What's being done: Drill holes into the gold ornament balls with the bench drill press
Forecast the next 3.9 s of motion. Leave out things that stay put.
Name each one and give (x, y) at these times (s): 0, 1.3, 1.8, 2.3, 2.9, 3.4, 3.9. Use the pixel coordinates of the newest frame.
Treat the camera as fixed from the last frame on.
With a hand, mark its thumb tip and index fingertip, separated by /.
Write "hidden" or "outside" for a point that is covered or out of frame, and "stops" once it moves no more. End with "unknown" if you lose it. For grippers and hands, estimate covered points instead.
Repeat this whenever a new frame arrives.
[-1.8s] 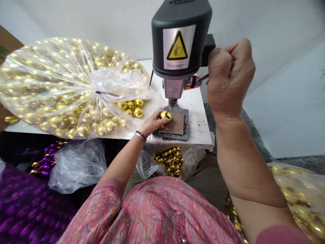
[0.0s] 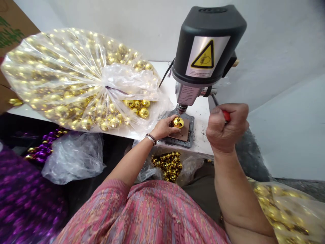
drill press feed lever with red knob: (217, 104) hidden (226, 83) (225, 75) (224, 76) (221, 101) (215, 105)
gold ornament ball: (178, 123) (170, 159) hidden hidden hidden hidden hidden
gold ornament ball: hidden hidden (155, 111) (172, 120) (177, 123) stops
left hand: (178, 130)/(179, 117) (144, 110)/(146, 107) (159, 115)/(156, 107) (177, 123)/(173, 117) (178, 130)/(177, 116) (179, 131)/(178, 117) (180, 131)/(179, 120)

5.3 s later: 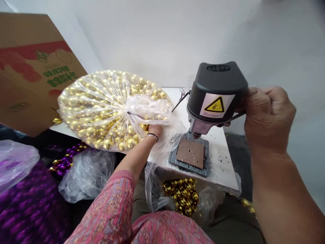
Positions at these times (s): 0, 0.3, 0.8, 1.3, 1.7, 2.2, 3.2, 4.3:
gold ornament ball: hidden (172, 134) (184, 143) (183, 142) (186, 143) (189, 145) (191, 145) (186, 152)
left hand: (162, 128)/(162, 122) (175, 137)/(171, 132) (187, 147)/(185, 139) (187, 147)/(183, 137) (187, 150)/(186, 139) (191, 153)/(192, 140) (193, 154)/(192, 139) (192, 162)/(190, 148)
right hand: (247, 85)/(243, 102) (246, 84)/(243, 101) (235, 77)/(249, 93) (241, 68)/(255, 89) (245, 67)/(258, 89) (243, 69)/(257, 90) unknown

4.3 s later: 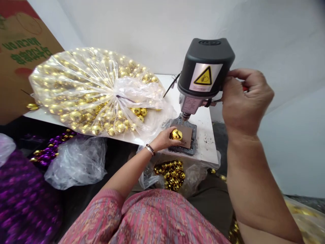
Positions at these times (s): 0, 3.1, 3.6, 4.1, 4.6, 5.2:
drill press feed lever with red knob: (221, 100) (216, 105) (220, 93) (220, 93) (220, 93) (217, 106)
gold ornament ball: hidden (151, 129) (173, 132) (176, 129) (180, 129) (182, 130)
left hand: (182, 144)/(180, 132) (152, 133)/(152, 121) (173, 135)/(173, 127) (176, 134)/(177, 125) (180, 135)/(182, 126) (182, 137)/(184, 126)
right hand: (227, 76)/(220, 73) (216, 99)/(212, 99) (234, 43)/(238, 64) (241, 45)/(240, 62) (236, 40)/(240, 61) (224, 101)/(219, 94)

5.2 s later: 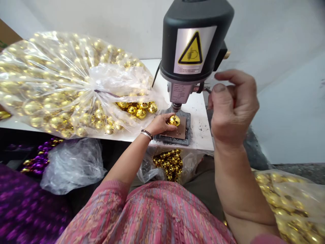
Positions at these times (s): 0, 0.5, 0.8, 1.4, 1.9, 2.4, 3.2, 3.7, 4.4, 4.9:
drill press feed lever with red knob: (209, 91) (208, 96) (205, 98) (212, 85) (212, 86) (215, 72) (214, 72) (213, 73) (210, 94) (206, 97)
gold ornament ball: (175, 121) (176, 121) (176, 121) (173, 146) hidden hidden hidden hidden hidden hidden
gold ornament ball: hidden hidden hidden hidden (150, 107) (161, 119) (171, 120) (174, 121) stops
left hand: (175, 129)/(177, 117) (175, 128)/(177, 116) (176, 128)/(178, 117) (156, 116)/(156, 112) (152, 111)/(148, 107) (164, 125)/(161, 112) (170, 127)/(171, 116) (174, 129)/(175, 121) (175, 129)/(176, 117) (176, 129)/(177, 117)
right hand: (217, 84)/(211, 76) (211, 103)/(206, 96) (209, 106)/(203, 101) (229, 50)/(217, 64) (231, 52)/(213, 70) (220, 18)/(233, 35) (229, 14)/(233, 33) (225, 9)/(231, 33) (209, 100)/(210, 87) (209, 104)/(202, 98)

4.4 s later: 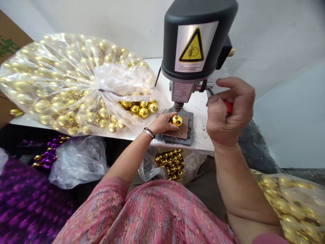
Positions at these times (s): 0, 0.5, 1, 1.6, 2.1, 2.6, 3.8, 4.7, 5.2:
drill press feed lever with red knob: (212, 94) (208, 96) (215, 84) (213, 87) (213, 87) (213, 86) (216, 81) (210, 95) (213, 86)
gold ornament ball: hidden hidden hidden hidden (149, 110) (157, 122) (175, 120) stops
left hand: (177, 129)/(178, 116) (178, 129)/(179, 117) (177, 132)/(179, 119) (140, 113)/(140, 108) (151, 117)/(147, 109) (154, 120)/(159, 117) (178, 127)/(176, 115) stops
right hand: (211, 99)/(213, 86) (211, 104)/(204, 97) (229, 58)/(216, 63) (230, 60)/(220, 72) (225, 62)/(212, 76) (224, 65)/(210, 78) (231, 70)/(208, 80) (207, 104)/(203, 98) (223, 77)/(216, 73)

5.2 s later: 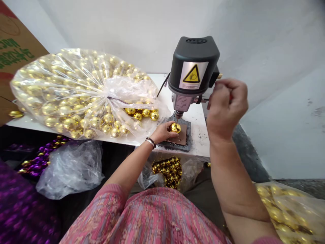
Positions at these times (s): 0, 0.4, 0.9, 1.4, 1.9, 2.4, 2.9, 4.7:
gold ornament ball: (176, 128) (174, 159) hidden hidden hidden hidden hidden hidden
gold ornament ball: hidden hidden (155, 114) (166, 127) (170, 127) (175, 128) (176, 129) hidden
left hand: (178, 136)/(176, 124) (157, 119)/(157, 115) (159, 117)/(154, 114) (168, 132)/(167, 123) (172, 133)/(171, 123) (175, 135)/(177, 126) (175, 135)/(178, 124) (141, 119)/(139, 114)

